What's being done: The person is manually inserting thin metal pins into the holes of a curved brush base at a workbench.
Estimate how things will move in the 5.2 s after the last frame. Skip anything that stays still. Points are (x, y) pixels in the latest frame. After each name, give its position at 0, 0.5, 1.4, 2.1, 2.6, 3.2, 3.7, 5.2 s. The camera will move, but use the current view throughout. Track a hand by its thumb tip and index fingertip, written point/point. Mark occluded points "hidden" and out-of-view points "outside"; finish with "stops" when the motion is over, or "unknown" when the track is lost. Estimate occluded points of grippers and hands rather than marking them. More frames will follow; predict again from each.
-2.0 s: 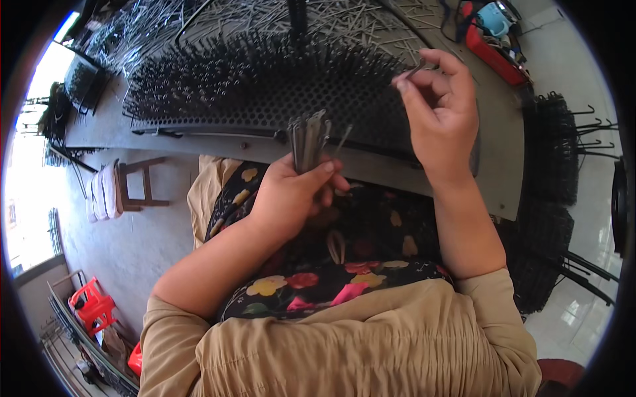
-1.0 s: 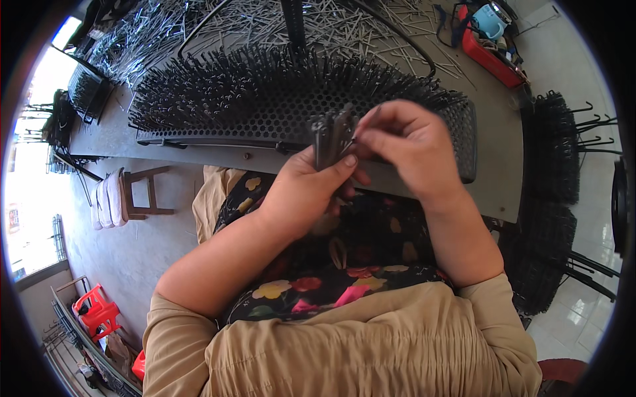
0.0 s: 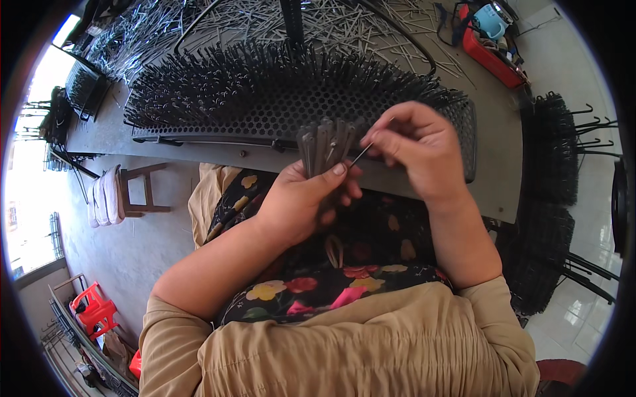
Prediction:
thin metal pin: (360, 156) (419, 70) hidden hidden hidden hidden hidden hidden
thin metal pin: hidden hidden (365, 140) (377, 146) (430, 93) hidden hidden hidden
thin metal pin: hidden hidden hidden (353, 145) (349, 147) (349, 150) (367, 162) hidden
left hand: (340, 163)/(348, 167) (337, 165)/(340, 165) (341, 173)/(346, 165) (340, 171)/(344, 167) (338, 171)/(338, 171) (338, 173)/(338, 173) (350, 181)/(358, 182) (355, 172)/(361, 168)
right hand: (379, 133)/(377, 120) (418, 72)/(436, 63) (368, 142)/(368, 125) (402, 122)/(403, 110) (465, 96)/(472, 90) (431, 78)/(427, 68) (373, 156)/(368, 134) (388, 148)/(387, 136)

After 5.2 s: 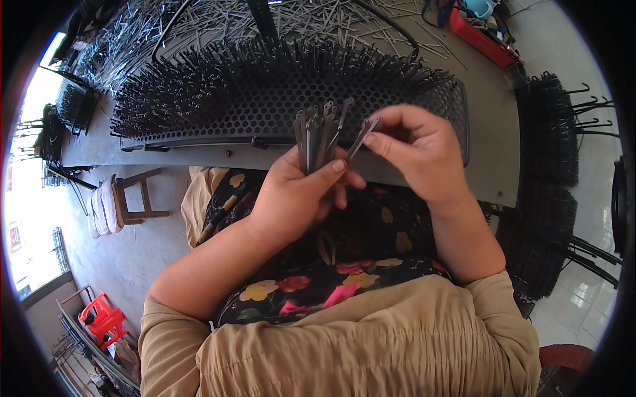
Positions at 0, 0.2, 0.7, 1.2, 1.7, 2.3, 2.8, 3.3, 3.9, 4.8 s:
bundle of thin metal pins: (317, 137) (324, 139) (326, 143) (323, 131) (344, 153) (328, 142) (343, 151) (328, 147) (333, 149) (327, 150)
thin metal pin: (363, 137) (389, 129) (439, 66) hidden hidden hidden hidden hidden hidden hidden
thin metal pin: hidden (363, 144) (360, 147) (362, 135) (447, 80) hidden hidden hidden hidden hidden
thin metal pin: hidden hidden hidden hidden (378, 153) (375, 142) (452, 83) hidden hidden hidden
thin metal pin: hidden hidden hidden hidden hidden hidden hidden (368, 141) (455, 92) (438, 75)
left hand: (339, 163)/(345, 158) (345, 166)/(346, 160) (344, 171)/(343, 169) (344, 161)/(345, 159) (355, 176)/(359, 178) (350, 167)/(355, 168) (350, 173)/(358, 170) (350, 168)/(352, 167) (348, 172)/(351, 170) (345, 173)/(345, 174)
right hand: (372, 136)/(370, 123) (417, 104)/(418, 95) (441, 70)/(453, 60) (416, 87)/(418, 73) (454, 77)/(473, 72) (398, 128)/(400, 105) (455, 81)/(472, 72) (390, 137)/(392, 118) (453, 96)/(469, 81) (444, 78)/(450, 67)

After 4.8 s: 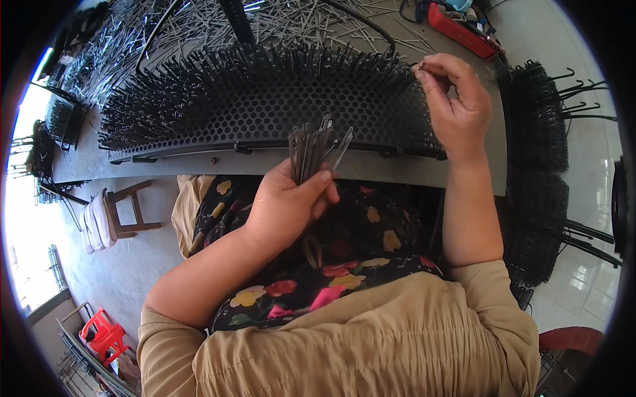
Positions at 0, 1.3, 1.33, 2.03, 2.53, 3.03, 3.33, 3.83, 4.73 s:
bundle of thin metal pins: (309, 151) (224, 149) (223, 150) (224, 146) (219, 148) (225, 147) (228, 147) (228, 145) (233, 150)
thin metal pin: hidden hidden hidden hidden (247, 140) (257, 60) hidden hidden hidden
thin metal pin: hidden hidden hidden hidden hidden hidden hidden (250, 117) (261, 53)
left hand: (328, 172)/(329, 174) (242, 166)/(246, 168) (242, 165)/(245, 167) (237, 162)/(248, 153) (236, 165)/(241, 159) (239, 164)/(250, 154) (242, 164)/(252, 155) (239, 164)/(252, 158) (247, 165)/(255, 164)
right hand: (421, 72)/(426, 60) (238, 58)/(225, 43) (239, 58)/(225, 43) (258, 44)/(261, 30) (254, 62)/(246, 58) (271, 41)/(278, 29) (261, 58)/(258, 54) (259, 79)/(261, 67) (272, 52)/(267, 44)

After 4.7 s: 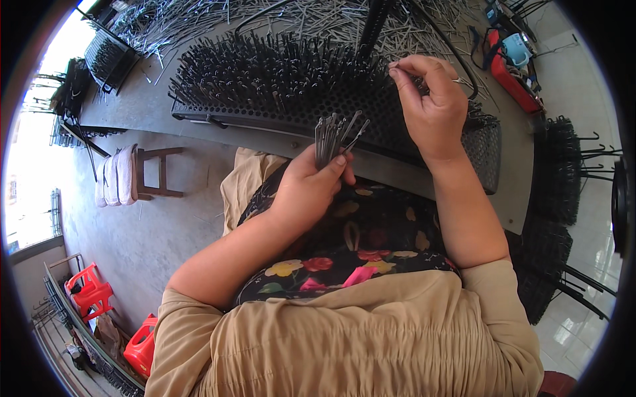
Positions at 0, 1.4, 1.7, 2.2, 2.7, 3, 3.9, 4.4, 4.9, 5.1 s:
bundle of thin metal pins: (331, 141) hidden (333, 142) (347, 150) (348, 150) (349, 151) (329, 138) (364, 157) (354, 149) (346, 145)
thin metal pin: hidden hidden (361, 130) (416, 85) hidden hidden hidden hidden hidden hidden
thin metal pin: hidden hidden hidden hidden hidden hidden (404, 126) (406, 136) (408, 81) hidden
thin metal pin: hidden hidden hidden hidden hidden hidden hidden (416, 161) (399, 160) (395, 154)
right hand: (399, 71)/(403, 64) (415, 80)/(421, 77) (392, 106)/(393, 97) (435, 80)/(442, 77) (407, 88)/(408, 80) (377, 141)/(373, 131) (450, 103)/(442, 95) (438, 100)/(433, 93) (417, 79)/(420, 73) (414, 84)/(412, 75)

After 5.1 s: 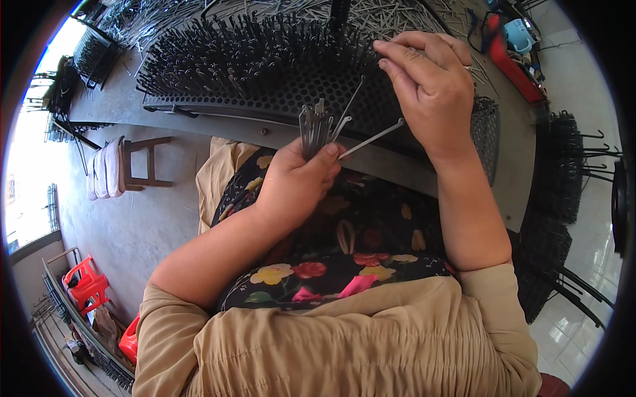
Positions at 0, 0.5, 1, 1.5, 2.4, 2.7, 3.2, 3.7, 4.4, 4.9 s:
bundle of thin metal pins: (315, 130) (315, 131) (324, 135) (329, 140) (346, 150) (350, 150) (346, 151) (324, 126) (330, 134) (327, 135)
thin metal pin: (372, 139) (370, 133) (389, 46) hidden hidden hidden hidden hidden hidden hidden
thin metal pin: (349, 104) (356, 95) (358, 109) (370, 115) hidden hidden hidden hidden hidden hidden
small bunch of metal pins: hidden hidden hidden hidden hidden hidden (392, 123) (402, 134) (429, 82) (421, 82)
left hand: (335, 146)/(341, 154) (338, 145)/(348, 152) (341, 152)/(348, 161) (345, 157)/(357, 164) (355, 163)/(372, 168) (356, 169)/(371, 175) (359, 169)/(369, 176) (345, 145)/(352, 153) (350, 153)/(346, 161) (347, 154)/(343, 162)
right hand: (392, 57)/(387, 46) (395, 95)/(393, 81) (401, 54)/(397, 39) (393, 87)/(394, 66) (370, 129)/(364, 115) (376, 131)/(370, 118) (433, 87)/(424, 79) (439, 89)/(432, 80) (458, 79)/(462, 68) (453, 81)/(458, 72)

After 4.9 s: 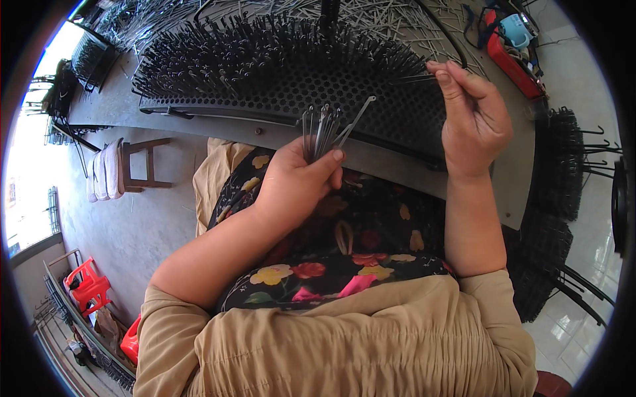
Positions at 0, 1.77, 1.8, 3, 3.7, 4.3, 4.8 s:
bundle of thin metal pins: (320, 133) (321, 133) (321, 134) (353, 135) (356, 142) (363, 150) (363, 149)
small bunch of metal pins: (412, 77) (410, 61) (411, 59) hidden hidden hidden hidden
thin metal pin: (356, 121) (358, 121) (359, 121) (430, 97) hidden hidden hidden
thin metal pin: hidden hidden hidden hidden (370, 135) (442, 84) hidden
left hand: (340, 152)/(336, 160) (339, 153)/(337, 156) (339, 153)/(336, 158) (360, 156)/(371, 163) (361, 159)/(375, 165) (365, 169)/(377, 172) (363, 167)/(378, 174)
right hand: (445, 75)/(450, 66) (422, 70)/(424, 61) (423, 67)/(424, 56) (454, 79)/(465, 67) (392, 131)/(392, 116) (464, 81)/(474, 75) (420, 106)/(420, 98)

